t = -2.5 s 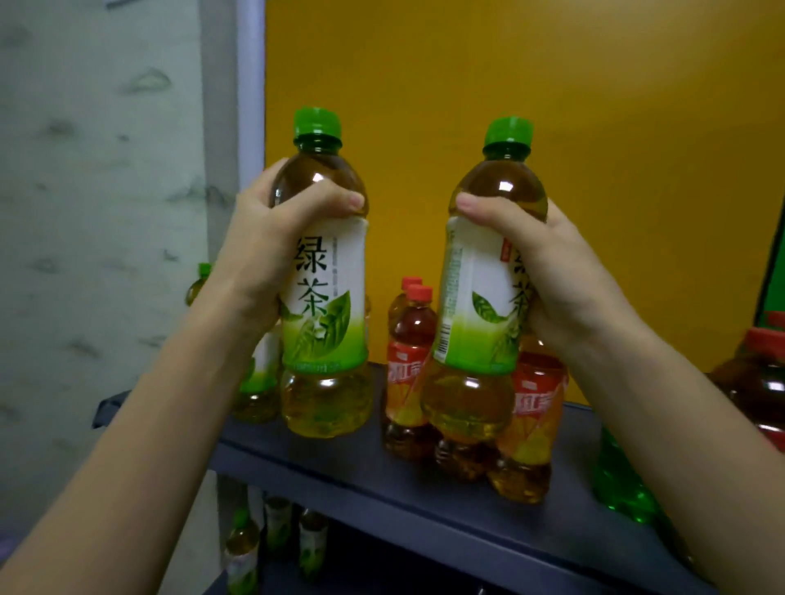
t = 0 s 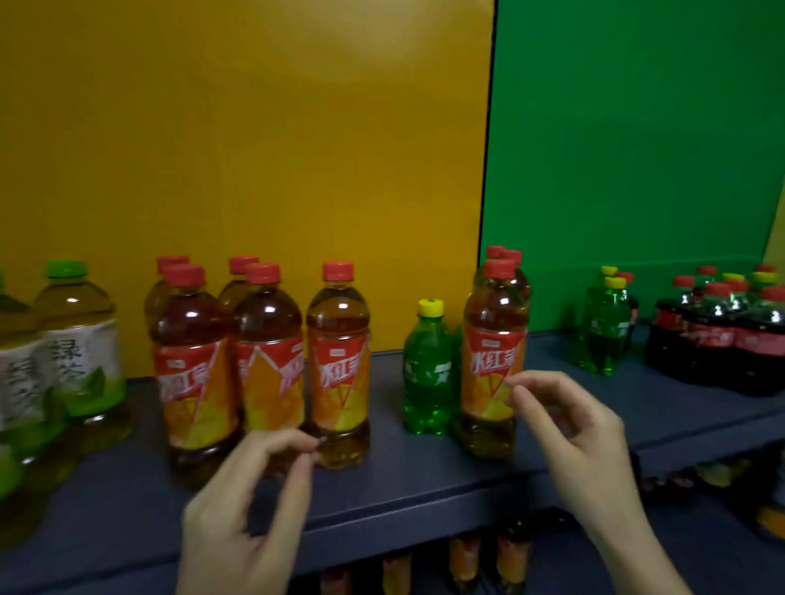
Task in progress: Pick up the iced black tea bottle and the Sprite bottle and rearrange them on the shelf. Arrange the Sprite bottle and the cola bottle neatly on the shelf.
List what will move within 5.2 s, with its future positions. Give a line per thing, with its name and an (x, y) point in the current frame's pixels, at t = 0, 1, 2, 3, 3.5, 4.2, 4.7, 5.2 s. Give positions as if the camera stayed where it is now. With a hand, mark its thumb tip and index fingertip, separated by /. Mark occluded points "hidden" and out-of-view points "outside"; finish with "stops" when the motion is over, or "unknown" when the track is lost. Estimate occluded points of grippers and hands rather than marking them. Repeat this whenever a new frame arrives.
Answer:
green Sprite bottle: (429, 371) (442, 373) (671, 387) outside outside outside outside outside
green Sprite bottle: hidden (490, 375) (653, 390) outside outside outside outside outside
left hand: (341, 533)/(271, 510) (464, 371)/(436, 339) (679, 414)/(604, 346) outside outside outside outside outside/(783, 311)
right hand: (512, 390)/(502, 390) (493, 344)/(477, 302) (681, 366)/(676, 338) outside outside outside outside outside

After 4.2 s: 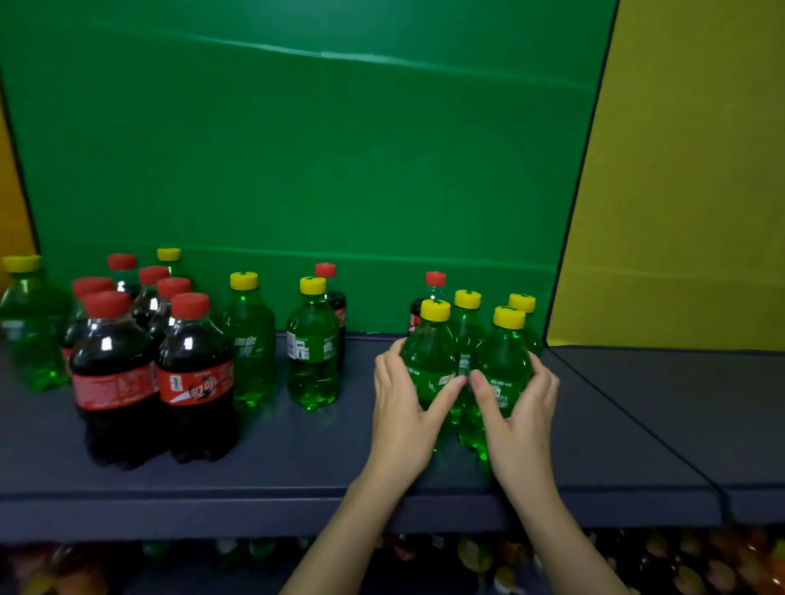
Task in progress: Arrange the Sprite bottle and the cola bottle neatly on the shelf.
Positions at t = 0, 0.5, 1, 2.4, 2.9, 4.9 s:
green Sprite bottle: (430, 371) (412, 362) stops
green Sprite bottle: (248, 343) (248, 343) (248, 343) (410, 394) (428, 365) (429, 378)
green Sprite bottle: (313, 345) (313, 345) (313, 345) (531, 413) (541, 380) (548, 363)
small cola bottle: (424, 307) (424, 307) (424, 307) (424, 307) (424, 307) (416, 292)
left hand: (469, 381)/(416, 335) (413, 389)/(387, 357) (299, 398)/(236, 339) (449, 432)/(407, 389) (465, 395)/(422, 362) (356, 325)/(329, 306)
right hand: (474, 375)/(519, 342) (494, 374)/(524, 334) (315, 369)/(335, 332) (497, 425)/(526, 374) (509, 382)/(549, 348) (434, 319)/(407, 308)

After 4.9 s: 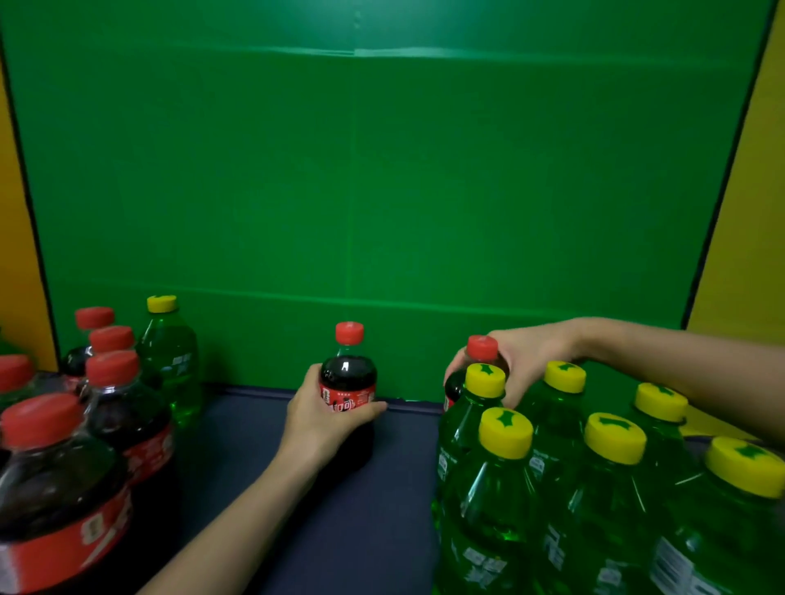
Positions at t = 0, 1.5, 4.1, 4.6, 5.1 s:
green Sprite bottle: (168, 358) hidden (147, 310) (51, 138) outside
small cola bottle: (348, 393) outside outside stops
small cola bottle: (472, 372) outside outside stops
left hand: (384, 408)/(351, 377) outside (10, 352)/(14, 309) outside outside
right hand: (500, 424)/(458, 385) outside (129, 337)/(148, 295) (21, 154)/(90, 115) outside/(126, 71)

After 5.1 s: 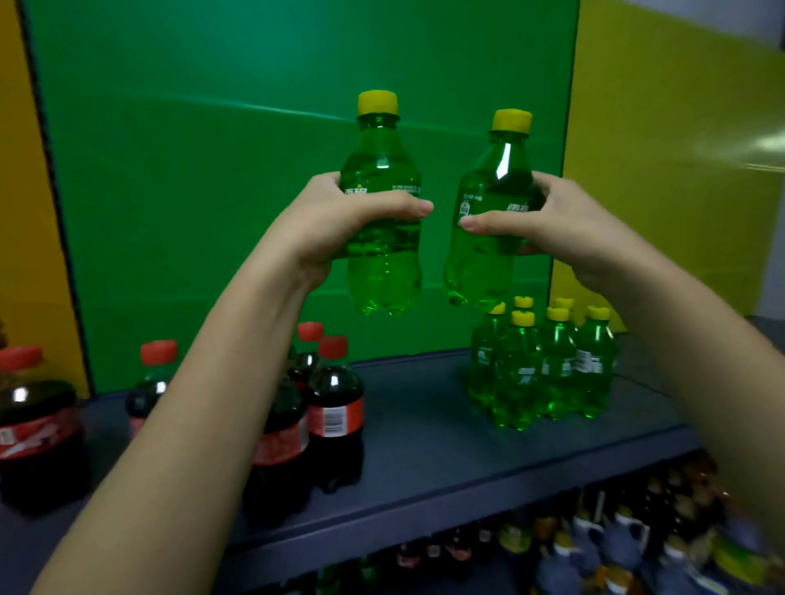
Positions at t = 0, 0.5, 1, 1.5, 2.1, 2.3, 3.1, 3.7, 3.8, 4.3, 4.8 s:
green Sprite bottle: (594, 363) (594, 363) (594, 363) (594, 363) (595, 359) (610, 356) (613, 341) (620, 339) (622, 338) (631, 339) (637, 337)
green Sprite bottle: (381, 206) (506, 362) (477, 383) (465, 369) stops
green Sprite bottle: (493, 211) (578, 363) (535, 386) (507, 376) stops
green Sprite bottle: (564, 305) (564, 305) (564, 305) (564, 305) (564, 305) (564, 305) (575, 341) (587, 341) (586, 342) (594, 342) (598, 341)
left hand: (430, 220)/(414, 198) (557, 372)/(512, 339) (510, 387)/(456, 352) (482, 378)/(445, 346) (583, 400)/(576, 374) (585, 391)/(560, 363) (586, 348)/(534, 339) (594, 361)/(545, 336) (584, 362)/(543, 338) (589, 369)/(559, 344) (599, 367)/(552, 338)
right hand: (460, 224)/(469, 190) (563, 376)/(580, 321) (520, 394)/(544, 344) (521, 384)/(531, 350) (595, 395)/(584, 366) (606, 393)/(597, 357) (601, 370)/(592, 337) (599, 359)/(590, 338) (603, 363)/(592, 339) (603, 365)/(595, 338) (609, 370)/(592, 340)

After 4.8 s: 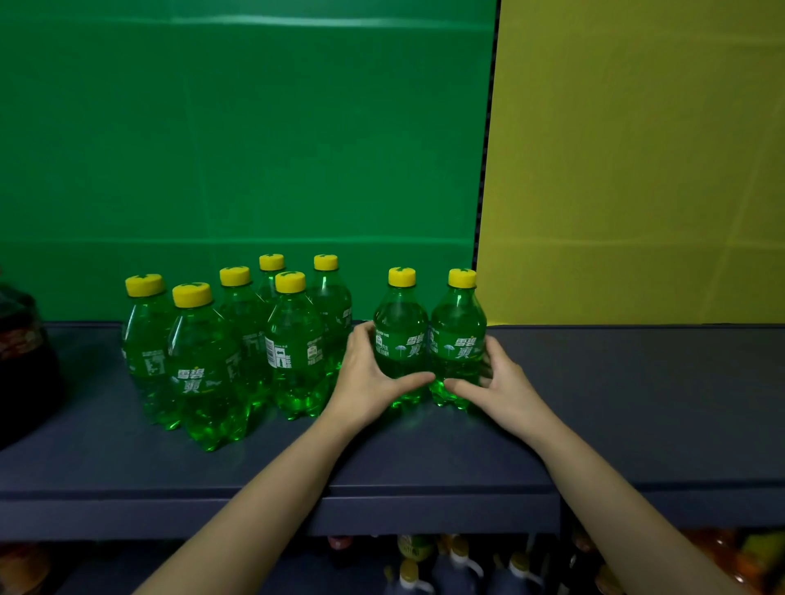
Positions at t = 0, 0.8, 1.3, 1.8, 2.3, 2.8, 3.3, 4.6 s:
green Sprite bottle: (296, 346) (296, 346) (296, 346) (292, 346) (368, 367) (421, 368) (449, 363) (408, 357)
green Sprite bottle: (457, 339) (453, 327) (442, 294) stops
green Sprite bottle: (205, 366) (205, 366) (205, 366) (212, 365) (270, 372) (357, 366) (381, 362) (392, 316)
green Sprite bottle: (401, 336) (401, 328) (404, 310) stops
left hand: (430, 373)/(385, 322) (417, 363)/(381, 322) (258, 388)/(251, 388) (244, 398)/(181, 356) (306, 410)/(267, 364) (387, 406)/(352, 360) (405, 413)/(376, 364) (275, 358)/(256, 332)
right hand: (438, 380)/(457, 332) (435, 367)/(458, 321) (400, 364)/(409, 335) (260, 382)/(321, 321) (326, 408)/(381, 348) (390, 421)/(430, 348) (430, 419)/(455, 360) (298, 370)/(328, 315)

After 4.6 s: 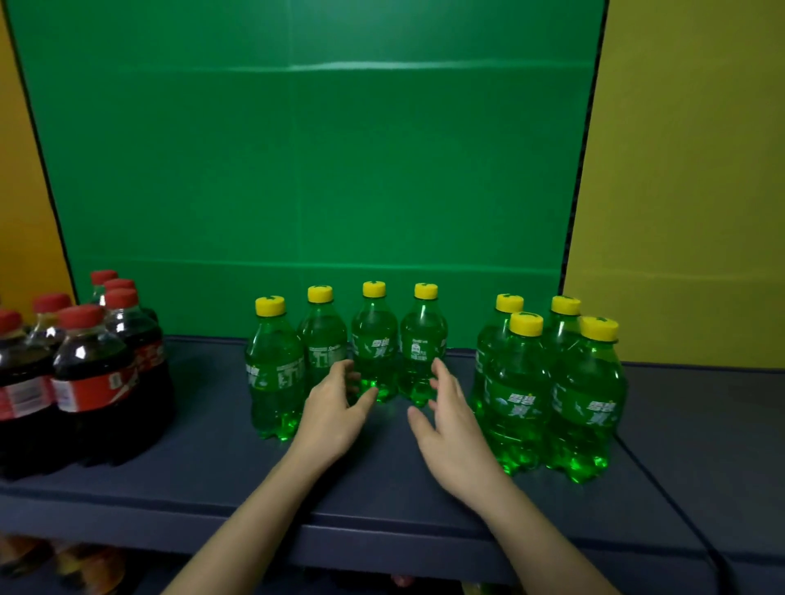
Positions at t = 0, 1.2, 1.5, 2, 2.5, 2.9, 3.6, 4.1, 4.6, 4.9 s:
green Sprite bottle: (375, 343) (369, 353) (367, 352) (312, 341) stops
green Sprite bottle: (323, 337) (323, 337) (323, 337) (323, 337) (315, 342) (307, 357) (361, 389) (430, 396) (438, 388) (442, 383)
green Sprite bottle: (275, 368) (275, 368) (275, 368) (270, 367) (214, 368) (219, 369) (286, 389) (356, 394) (368, 386) (373, 385)
green Sprite bottle: (423, 343) (440, 349) (440, 347) (432, 353) stops
left hand: (375, 384)/(354, 356) (398, 389)/(378, 360) (392, 378)/(374, 352) (287, 405)/(256, 363) (254, 400)/(220, 371) (243, 409)/(236, 368) (303, 446)/(298, 394) (379, 448)/(364, 396) (380, 436)/(358, 390) (386, 432)/(366, 390)
right hand: (407, 399)/(433, 344) (414, 379)/(465, 351) (418, 382)/(470, 347) (324, 393)/(328, 345) (273, 380)/(318, 348) (270, 400)/(314, 353) (314, 438)/(375, 378) (391, 446)/(451, 390) (408, 441)/(463, 386) (414, 440)/(466, 395)

